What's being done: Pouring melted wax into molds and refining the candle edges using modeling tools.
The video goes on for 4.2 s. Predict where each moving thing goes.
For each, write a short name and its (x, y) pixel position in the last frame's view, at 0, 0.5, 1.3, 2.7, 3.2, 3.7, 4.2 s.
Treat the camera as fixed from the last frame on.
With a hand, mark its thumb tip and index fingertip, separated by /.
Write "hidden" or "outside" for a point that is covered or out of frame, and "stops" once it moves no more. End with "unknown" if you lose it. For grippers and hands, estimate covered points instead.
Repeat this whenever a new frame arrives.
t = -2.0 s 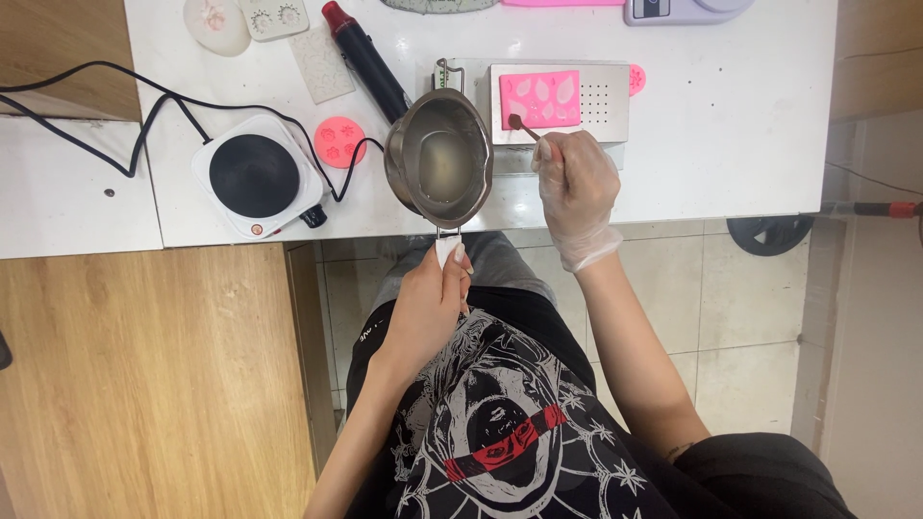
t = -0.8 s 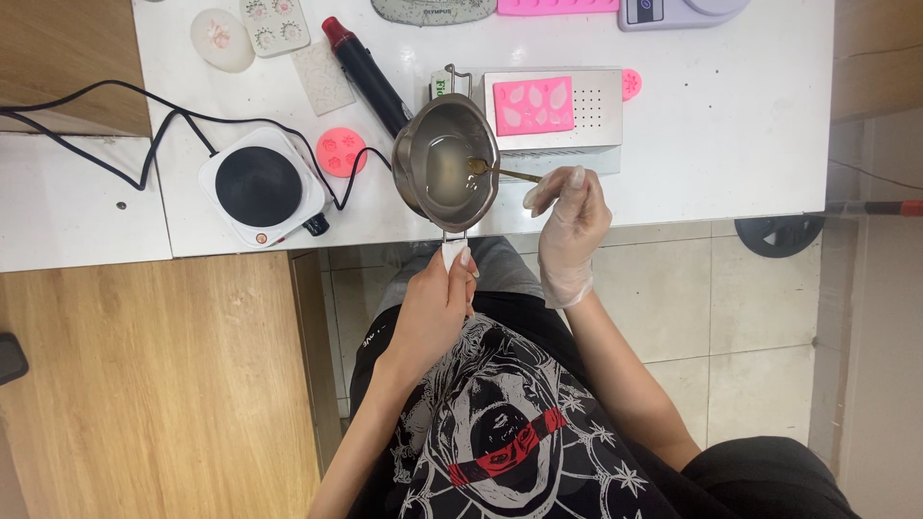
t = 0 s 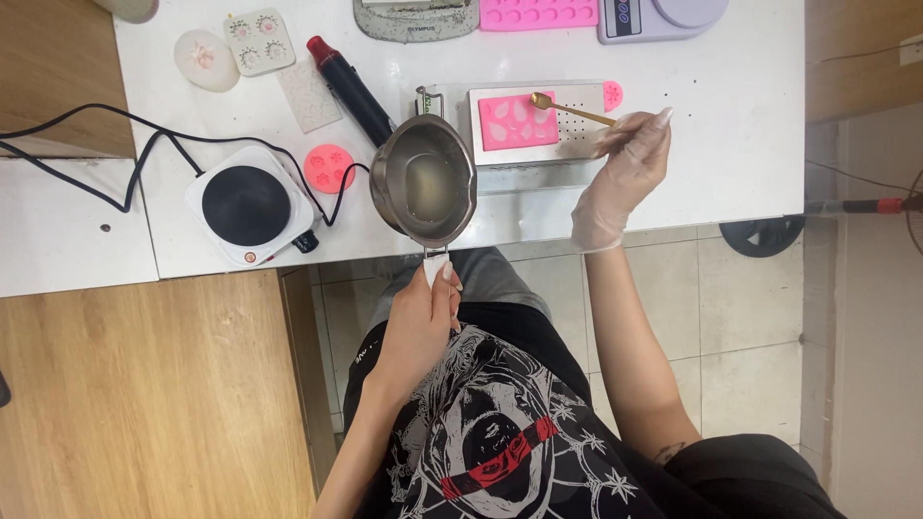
small gold spoon: (574, 111) (570, 110) (570, 107) (487, 177) (491, 175) (487, 177) (483, 178)
right hand: (669, 118)/(627, 132) (652, 119)/(614, 132) (638, 117)/(606, 134) (559, 167)/(531, 182) (576, 160)/(544, 181) (566, 163)/(538, 182) (567, 158)/(537, 179)

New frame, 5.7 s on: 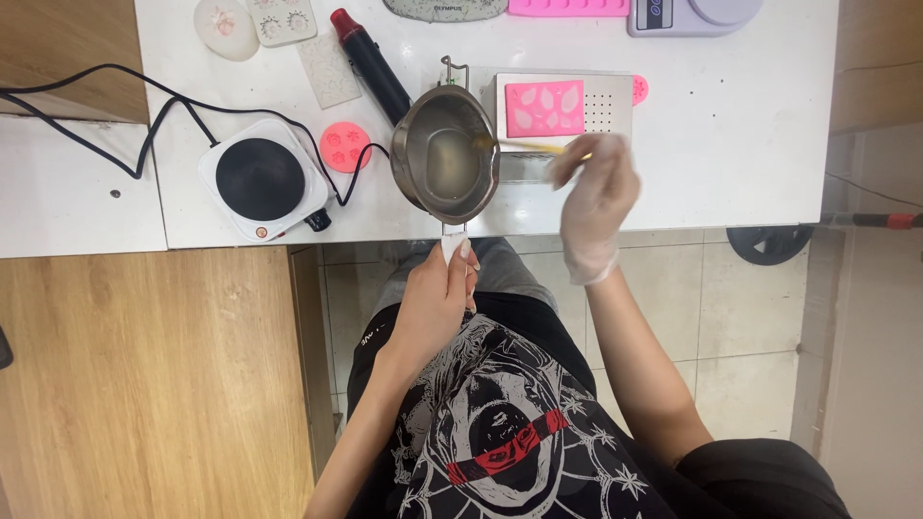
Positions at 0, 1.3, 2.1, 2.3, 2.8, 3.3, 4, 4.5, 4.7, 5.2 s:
small gold spoon: (522, 144) (503, 163) (508, 159) (529, 142) (563, 97) (559, 98) (558, 98) (556, 96) stops
right hand: (609, 142)/(574, 154) (580, 148)/(550, 169) (602, 140)/(566, 161) (645, 123)/(600, 149) (665, 95)/(622, 112) (648, 94)/(610, 111) (640, 93)/(602, 109) (632, 92)/(597, 113) (617, 93)/(587, 117) (610, 94)/(585, 117)

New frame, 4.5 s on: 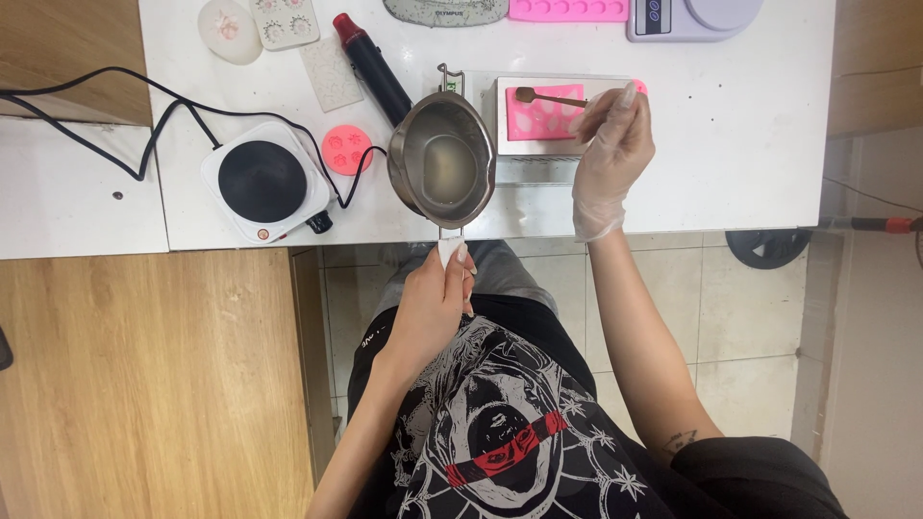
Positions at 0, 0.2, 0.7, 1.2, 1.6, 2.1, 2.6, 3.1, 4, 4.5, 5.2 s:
steel melting pot with white handle: (443, 161) (443, 161) (441, 162) (442, 162) (443, 163) (442, 165) (441, 166) (431, 170) (252, 183) (264, 170) (247, 185)
small gold spoon: (554, 99) (550, 102) (548, 103) (545, 102) (542, 103) (543, 102) (550, 99) (578, 89) (283, 206) (279, 193) (279, 193)
left hand: (460, 250)/(469, 273) (460, 249)/(469, 274) (458, 251)/(466, 274) (460, 252)/(467, 273) (460, 254)/(467, 273) (459, 253)/(467, 276) (459, 253)/(465, 276) (453, 255)/(463, 280) (312, 237)/(333, 246) (316, 236)/(337, 242) (128, 301)/(122, 307)
right hand: (629, 96)/(595, 117) (614, 97)/(585, 120) (607, 98)/(582, 121) (598, 102)/(575, 119) (591, 99)/(574, 116) (596, 101)/(576, 121) (601, 101)/(580, 117) (657, 102)/(617, 117) (344, 231)/(341, 224) (456, 212)/(443, 208) outside

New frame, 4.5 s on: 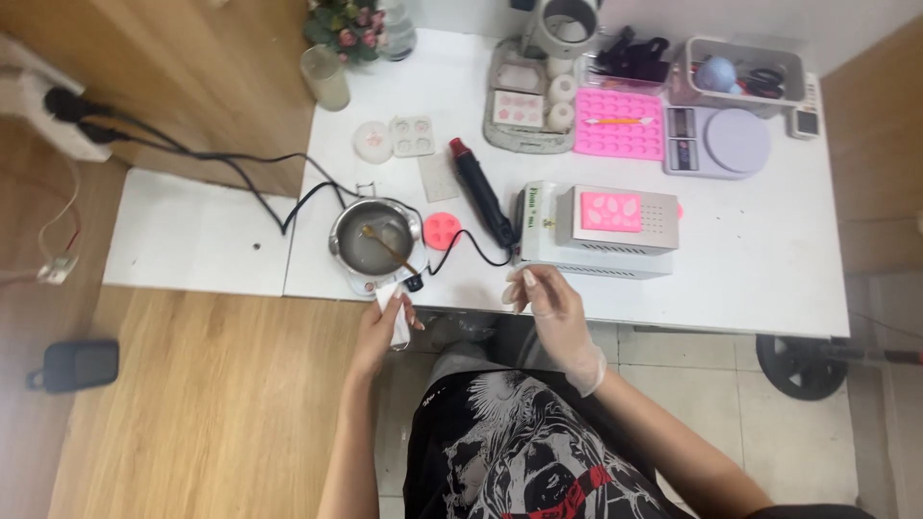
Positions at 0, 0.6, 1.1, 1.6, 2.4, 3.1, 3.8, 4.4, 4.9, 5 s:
pink silicone leaf mold: (610, 212) (610, 212) (610, 212) (610, 212) (600, 239) (598, 240) stops
yellow modeling tool with white tips: (619, 121) (619, 121) (596, 147) (624, 112) (699, 272) (698, 272) stops
left hand: (397, 296)/(411, 304) (256, 320)/(247, 326) (443, 311)/(427, 301) (477, 304)/(463, 293) (601, 272)/(588, 207) (601, 263)/(584, 213) (601, 266)/(592, 224) stops
right hand: (528, 278)/(516, 277) (634, 111)/(628, 107) (605, 147)/(605, 145) (626, 133)/(624, 121) (660, 262)/(661, 262) (649, 262)/(653, 264) (645, 259)/(647, 258) stops

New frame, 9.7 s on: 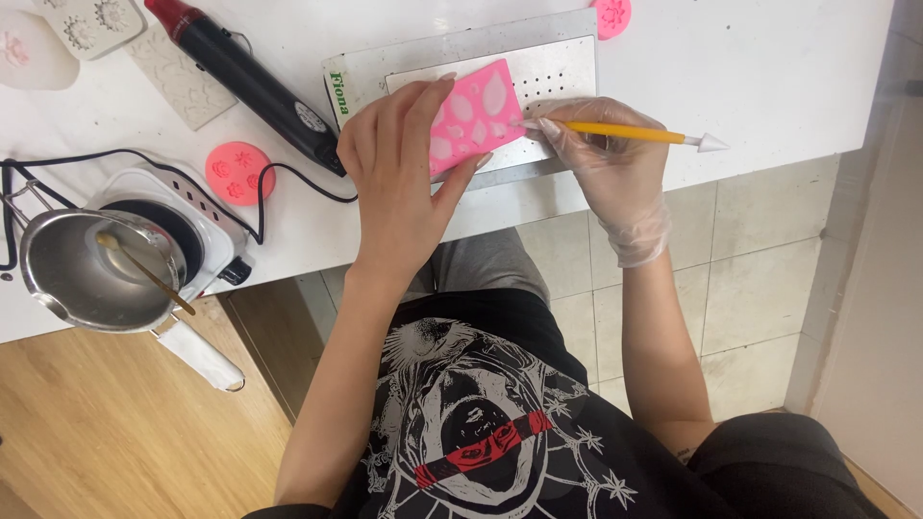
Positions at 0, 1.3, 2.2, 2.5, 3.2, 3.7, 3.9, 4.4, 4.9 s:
steel melting pot with white handle: (98, 270) (98, 270) (98, 270) (98, 270) (109, 216) (106, 211) (111, 210) (53, 299) (53, 299)
pink silicone leaf mold: (466, 120) (468, 119) (454, 76) stops
yellow modeling tool with white tips: (619, 131) (629, 124) (586, 189) (391, 202) (198, 204) (230, 198) (279, 226) (681, 141) (623, 58)
left hand: (487, 155)/(443, 83) (490, 154)/(445, 81) (399, 247)/(350, 212) (197, 339)/(119, 357) (188, 299)/(226, 276) (188, 294)/(224, 273) (189, 291)/(222, 272) (139, 351)/(67, 369) (432, 234)/(358, 179)
right hand: (546, 125)/(550, 114) (555, 113)/(558, 110) (520, 176)/(521, 160) (317, 215)/(310, 189) (145, 233)/(172, 231) (180, 219)/(197, 219) (226, 244)/(237, 240) (597, 117)/(590, 110) (557, 55)/(547, 47)

